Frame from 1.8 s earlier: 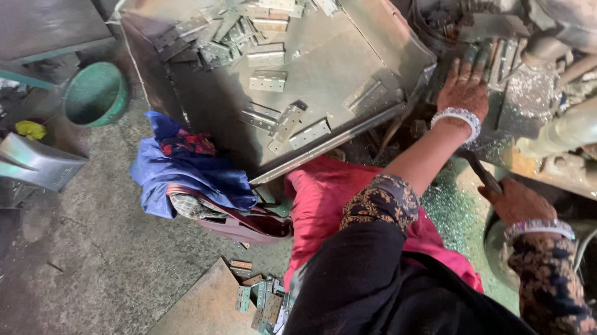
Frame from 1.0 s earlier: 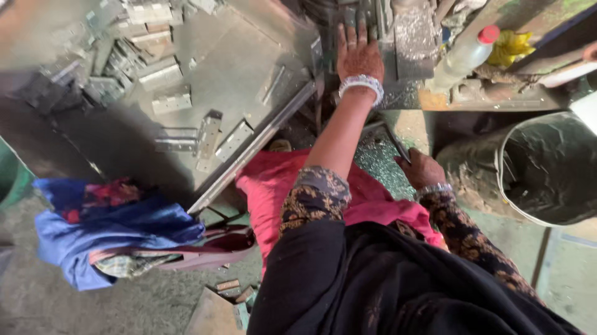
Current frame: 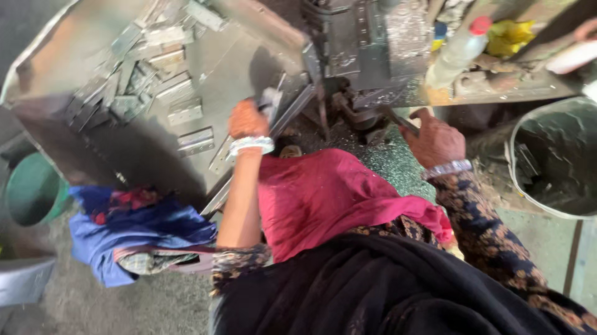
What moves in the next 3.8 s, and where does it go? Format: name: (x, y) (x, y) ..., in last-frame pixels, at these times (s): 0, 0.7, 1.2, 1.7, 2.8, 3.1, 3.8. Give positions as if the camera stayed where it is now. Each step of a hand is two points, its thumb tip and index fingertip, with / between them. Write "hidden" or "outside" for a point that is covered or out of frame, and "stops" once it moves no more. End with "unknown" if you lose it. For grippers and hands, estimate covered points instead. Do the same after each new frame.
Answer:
metal press lever handle: (401, 122) (401, 125) (405, 134) (407, 147) (415, 116) (401, 118) (411, 131)
steel hinge: (270, 100) (358, 49) (359, 43) (357, 34) (390, 39) (365, 67) (361, 44)
left hand: (260, 112)/(256, 104) (383, 71)/(369, 65) (379, 66)/(372, 61) (375, 58)/(373, 45) (404, 61)/(399, 59) (390, 88)/(376, 82) (387, 66)/(375, 59)
right hand: (400, 129)/(419, 115) (397, 140)/(418, 133) (405, 149)/(418, 153) (402, 155)/(417, 160) (413, 111)/(427, 101) (397, 122)/(418, 111) (409, 147)/(424, 150)

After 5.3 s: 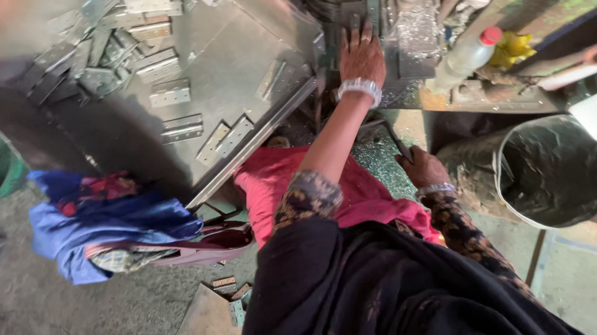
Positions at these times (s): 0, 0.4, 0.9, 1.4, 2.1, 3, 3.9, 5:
metal press lever handle: (400, 147) (406, 125) (404, 129) (397, 128) (394, 144) (395, 143) (401, 128) (400, 131)
steel hinge: (274, 81) (278, 70) (295, 80) (362, 59) (362, 54) (363, 31) (377, 83) (366, 40)
left hand: (378, 45)/(372, 30) (287, 88)/(259, 62) (296, 71)/(290, 67) (380, 89)/(370, 75) (378, 79)/(372, 72) (375, 59)/(369, 54) (371, 95)/(379, 84) (379, 71)/(374, 68)
right hand: (394, 157)/(409, 156) (416, 115)/(431, 105) (399, 132)/(417, 123) (392, 143)/(410, 137) (391, 150)/(405, 154) (396, 152)/(401, 157) (402, 118)/(417, 112) (397, 147)/(416, 155)

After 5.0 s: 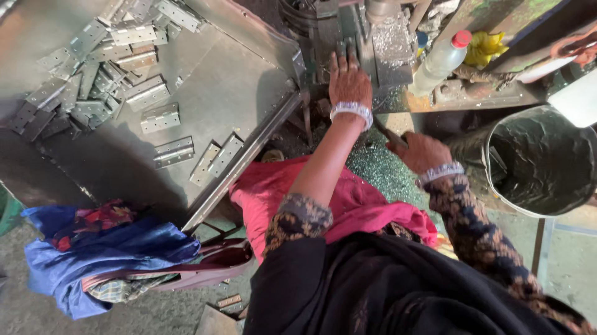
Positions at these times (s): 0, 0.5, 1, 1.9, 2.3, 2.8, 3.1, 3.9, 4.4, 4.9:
metal press lever handle: (389, 134) (387, 138) (388, 152) (394, 127) (409, 110) (409, 110) (409, 110) (409, 110) (409, 110) (384, 113)
steel hinge: (346, 50) (344, 38) (345, 34) hidden hidden hidden hidden hidden hidden hidden
steel hinge: (226, 154) (226, 154) (226, 154) (246, 109) (251, 117) (342, 109) (344, 109) (348, 115) (362, 86) (346, 65)
left hand: (363, 78)/(357, 75) (359, 62)/(354, 51) (361, 54)/(358, 45) (246, 126)/(227, 114) (247, 124)/(231, 114) (343, 114)/(336, 107) (339, 105)/(333, 102) (349, 109)/(345, 101) (337, 90)/(331, 86) (359, 90)/(352, 86)
right hand: (389, 150)/(409, 156) (390, 156)/(404, 157) (387, 158)/(402, 161) (408, 122)/(420, 106) (304, 148)/(303, 123) (341, 135)/(347, 117) (348, 120)/(343, 111) (351, 125)/(352, 113) (360, 106)/(371, 81) (386, 121)/(399, 123)

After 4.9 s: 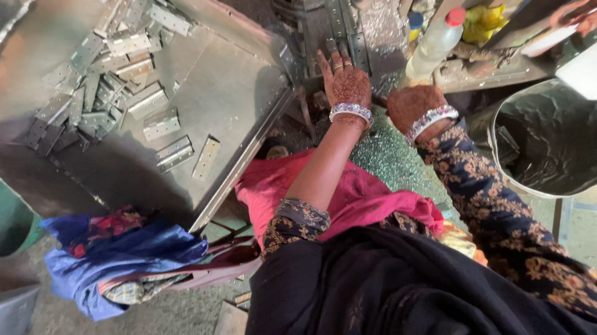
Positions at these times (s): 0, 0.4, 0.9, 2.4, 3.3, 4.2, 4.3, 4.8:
metal press lever handle: (382, 101) (385, 138) (387, 132) (384, 118) (386, 139) (385, 138) (386, 137) (390, 135)
steel hinge: (340, 56) (335, 53) (332, 45) (337, 81) (338, 48) (331, 37) stops
left hand: (357, 80)/(349, 76) (359, 73)/(351, 65) (352, 66)/(350, 59) (346, 92)/(349, 79) (358, 70)/(350, 59) (350, 62)/(349, 56) (349, 60)/(348, 55) (348, 54)/(343, 36)
right hand: (387, 109)/(400, 110) (384, 150)/(400, 153) (387, 141)/(405, 143) (389, 109)/(401, 95) (381, 150)/(396, 154) (384, 145)/(397, 147) (382, 148)/(397, 146) (395, 148)/(409, 138)

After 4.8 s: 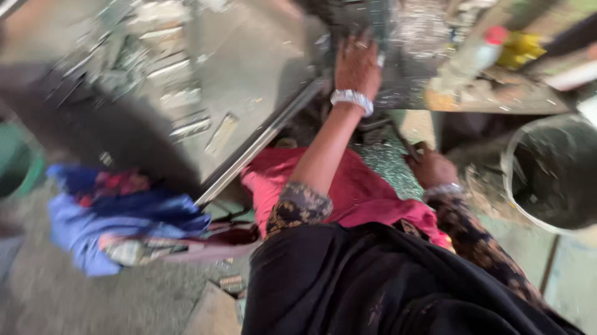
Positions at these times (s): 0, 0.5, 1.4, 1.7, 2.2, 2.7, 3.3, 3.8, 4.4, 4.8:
metal press lever handle: (405, 143) (409, 120) (440, 148) (440, 148) (409, 132) (402, 139) (404, 147) (403, 147) (415, 128) (405, 121)
steel hinge: (222, 134) (229, 119) (421, 100) (414, 110) (372, 74) (365, 52) (366, 38) (365, 25) (387, 47) (369, 50)
left hand: (377, 56)/(375, 38) (231, 128)/(228, 124) (412, 116)/(407, 104) (399, 112)/(394, 105) (380, 99)/(367, 93) (379, 81)/(375, 71) (374, 62)/(375, 49) (375, 49)/(373, 42) (400, 59)/(392, 55) (386, 78)/(375, 68)
right hand: (404, 158)/(420, 151) (435, 113)/(456, 101) (407, 135)/(420, 109) (423, 124)/(413, 117) (388, 146)/(408, 140) (395, 155)/(408, 158) (395, 156)/(410, 159) (389, 159)/(407, 163) (405, 121)/(424, 110) (397, 138)/(417, 137)

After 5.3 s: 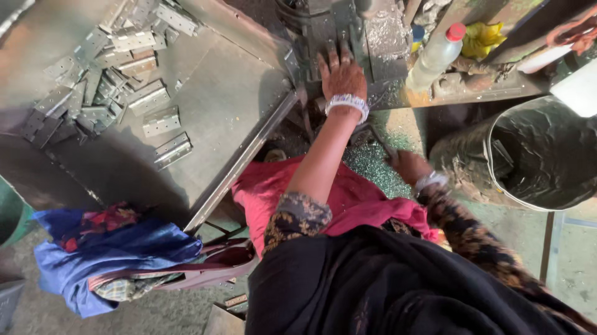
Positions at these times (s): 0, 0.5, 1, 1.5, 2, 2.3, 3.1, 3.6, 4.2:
metal press lever handle: (383, 143) (384, 145) (387, 147) (376, 108) (380, 124) (382, 135) (384, 135) (386, 148) (387, 139)
steel hinge: (338, 48) (334, 44) (331, 35) hidden hidden hidden hidden hidden hidden
steel hinge: (161, 121) (161, 121) (161, 121) (161, 121) (220, 136) (222, 139) (225, 147) stops
steel hinge: (147, 98) (147, 98) (147, 98) (161, 98) (230, 100) (213, 100) (349, 74) (339, 61) (336, 52)
left hand: (359, 71)/(354, 62) (353, 68)/(350, 56) (353, 59)/(349, 40) (181, 106)/(155, 92) (239, 113)/(233, 109) (212, 114)/(210, 111) (360, 93)/(362, 80) (355, 80)/(346, 72) (354, 80)/(353, 78)
right hand: (382, 154)/(399, 158) (380, 156)/(396, 156) (386, 161)/(401, 158) (433, 100)/(445, 87) (411, 119)/(424, 113) (390, 136)/(397, 127) (386, 142)/(402, 133) (379, 158)/(394, 158) (384, 156)/(401, 158)

